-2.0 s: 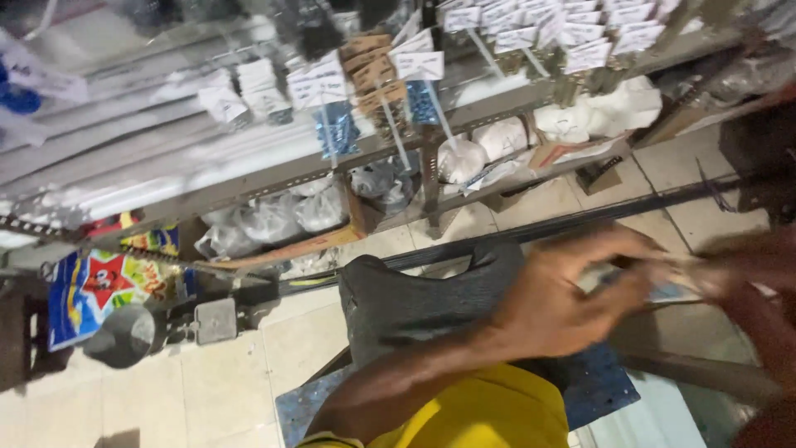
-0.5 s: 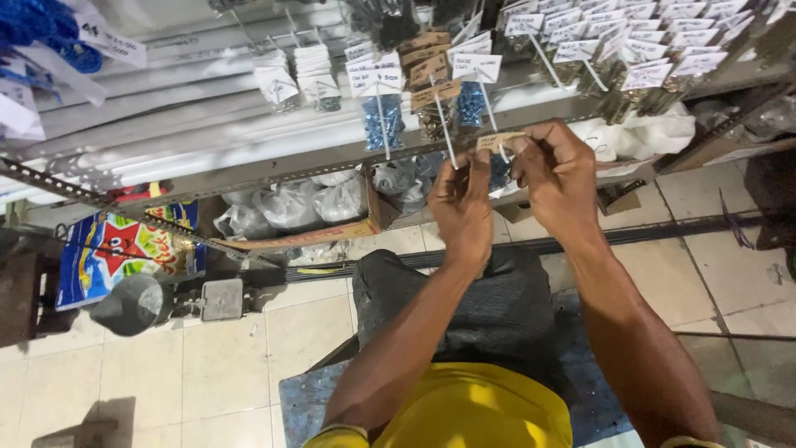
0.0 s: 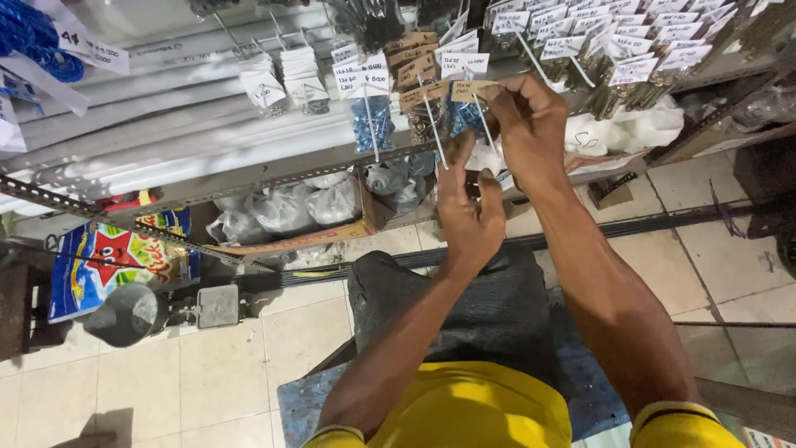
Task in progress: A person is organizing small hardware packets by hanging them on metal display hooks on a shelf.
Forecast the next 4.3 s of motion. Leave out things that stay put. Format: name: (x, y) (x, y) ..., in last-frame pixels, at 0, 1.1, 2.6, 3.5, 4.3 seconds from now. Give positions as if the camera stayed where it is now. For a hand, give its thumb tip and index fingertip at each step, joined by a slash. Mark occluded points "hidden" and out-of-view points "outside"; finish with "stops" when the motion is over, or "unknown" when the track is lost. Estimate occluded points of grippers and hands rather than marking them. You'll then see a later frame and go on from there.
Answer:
small grey fastener packet with white label: (311, 96) (311, 96) (311, 96) (311, 117) (319, 119)
left hand: (484, 172)/(470, 135) (319, 194)/(327, 184) (288, 137)/(293, 135) (304, 133)/(285, 117) (311, 132)/(295, 122)
right hand: (489, 89)/(484, 96) (471, 243)/(462, 235) (329, 110)/(295, 87) (318, 106)/(302, 115) (316, 94)/(301, 103)

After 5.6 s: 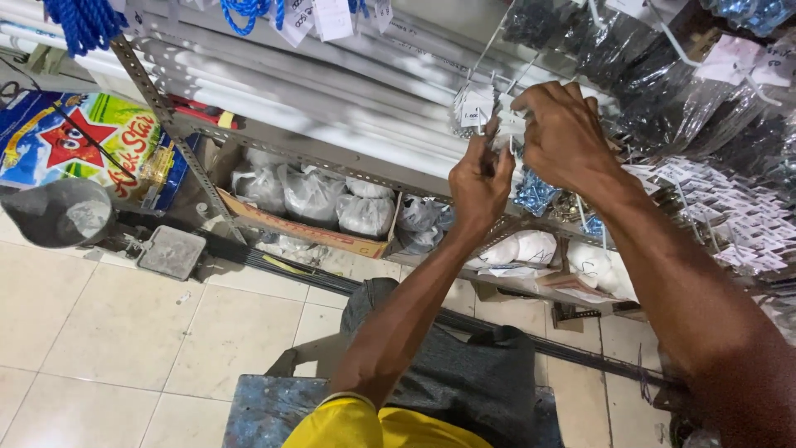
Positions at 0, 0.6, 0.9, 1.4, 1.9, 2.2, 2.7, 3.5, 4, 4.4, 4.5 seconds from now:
small grey fastener packet with white label: (507, 131) (510, 146) (519, 134) (530, 229) (538, 301) (624, 316) hidden hidden hidden hidden hidden
left hand: (506, 149)/(494, 122) (491, 177)/(497, 163) (507, 166)/(509, 132) (527, 190)/(515, 154) (530, 306)/(534, 300) (629, 318)/(626, 311) (772, 281)/(776, 257) (669, 224)/(696, 177) (662, 226)/(695, 187) (731, 339)/(773, 314) (717, 361)/(753, 345)
right hand: (541, 136)/(517, 111) (545, 133)/(527, 127) (543, 142)/(526, 133) (544, 221)/(529, 193) (742, 331)/(740, 317) (691, 260)/(676, 232) (655, 213)/(647, 206) (654, 211)/(657, 205) (652, 221)/(652, 218) (652, 239)/(643, 222) (645, 240)/(641, 224)

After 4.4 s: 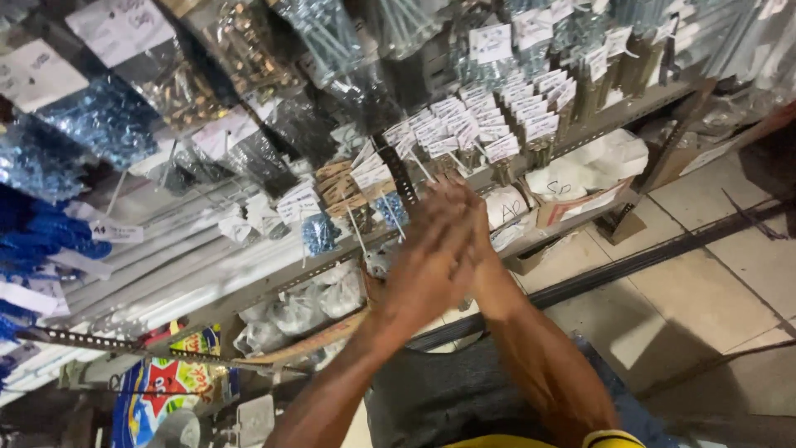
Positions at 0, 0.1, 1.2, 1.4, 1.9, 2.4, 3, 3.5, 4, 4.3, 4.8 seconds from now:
left hand: (470, 251)/(476, 209) (474, 276)/(485, 244) (541, 346)/(554, 335) outside outside outside outside outside (488, 348)/(494, 328) (318, 319)/(321, 308) (308, 247)/(290, 232)
right hand: (443, 187)/(434, 177) (438, 193)/(433, 180) (622, 360)/(596, 326) outside outside outside outside unknown

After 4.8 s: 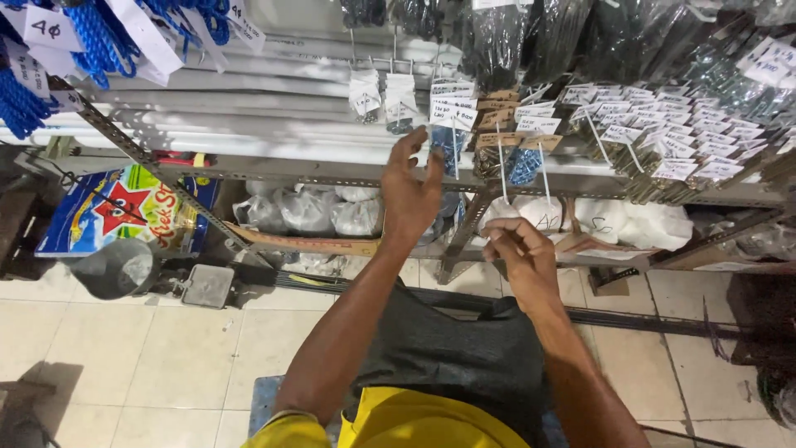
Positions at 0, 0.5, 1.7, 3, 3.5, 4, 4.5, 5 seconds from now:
blue screw packet with white label: (449, 134) (452, 136) (475, 231) outside hidden hidden hidden hidden
blue screw packet with white label: hidden (452, 125) (452, 125) (452, 125) (452, 125) (452, 125) (462, 134) (452, 160)
left hand: (432, 151)/(420, 126) (437, 146)/(440, 146) (458, 225)/(457, 232) outside outside (439, 158)/(439, 142) (458, 132)/(460, 134) (447, 160)/(448, 164)
right hand: (493, 230)/(486, 223) (484, 248)/(475, 245) (471, 242)/(466, 239) outside unknown

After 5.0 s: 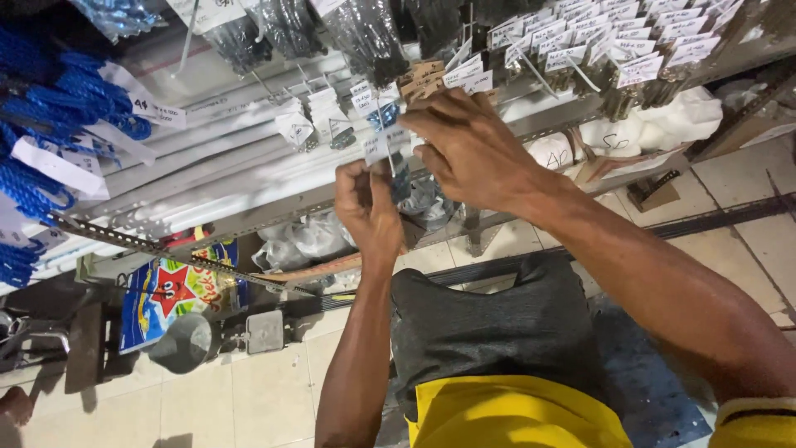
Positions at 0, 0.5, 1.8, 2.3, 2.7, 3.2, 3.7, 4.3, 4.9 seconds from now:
blue screw packet with white label: (392, 159) (392, 209) hidden outside stops
blue screw packet with white label: (379, 107) (379, 107) (379, 107) (379, 107) (379, 107) (379, 107) (385, 109) (387, 128) (404, 218)
left hand: (373, 167)/(377, 171) (380, 220)/(372, 219) outside outside (553, 269)/(555, 251) (358, 149)/(351, 132) (377, 122)/(350, 103) (366, 137)/(371, 135) (377, 219)/(376, 222)
right hand: (425, 149)/(401, 123) (416, 192)/(400, 171) unknown

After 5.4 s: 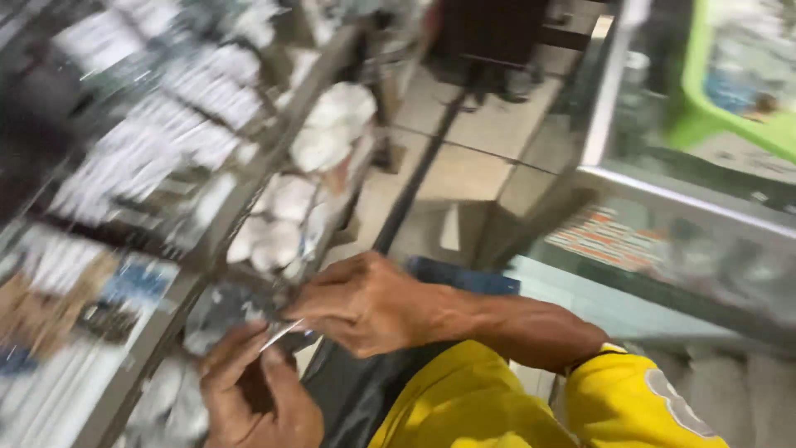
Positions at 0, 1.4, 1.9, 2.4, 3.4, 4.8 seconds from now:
blue screw packet with white label: (12, 357) (12, 357) (12, 357) (12, 357) (71, 380) (578, 108)
left hand: (266, 348)/(266, 340) (401, 308)/(408, 290) outside outside outside (517, 146)/(509, 127)

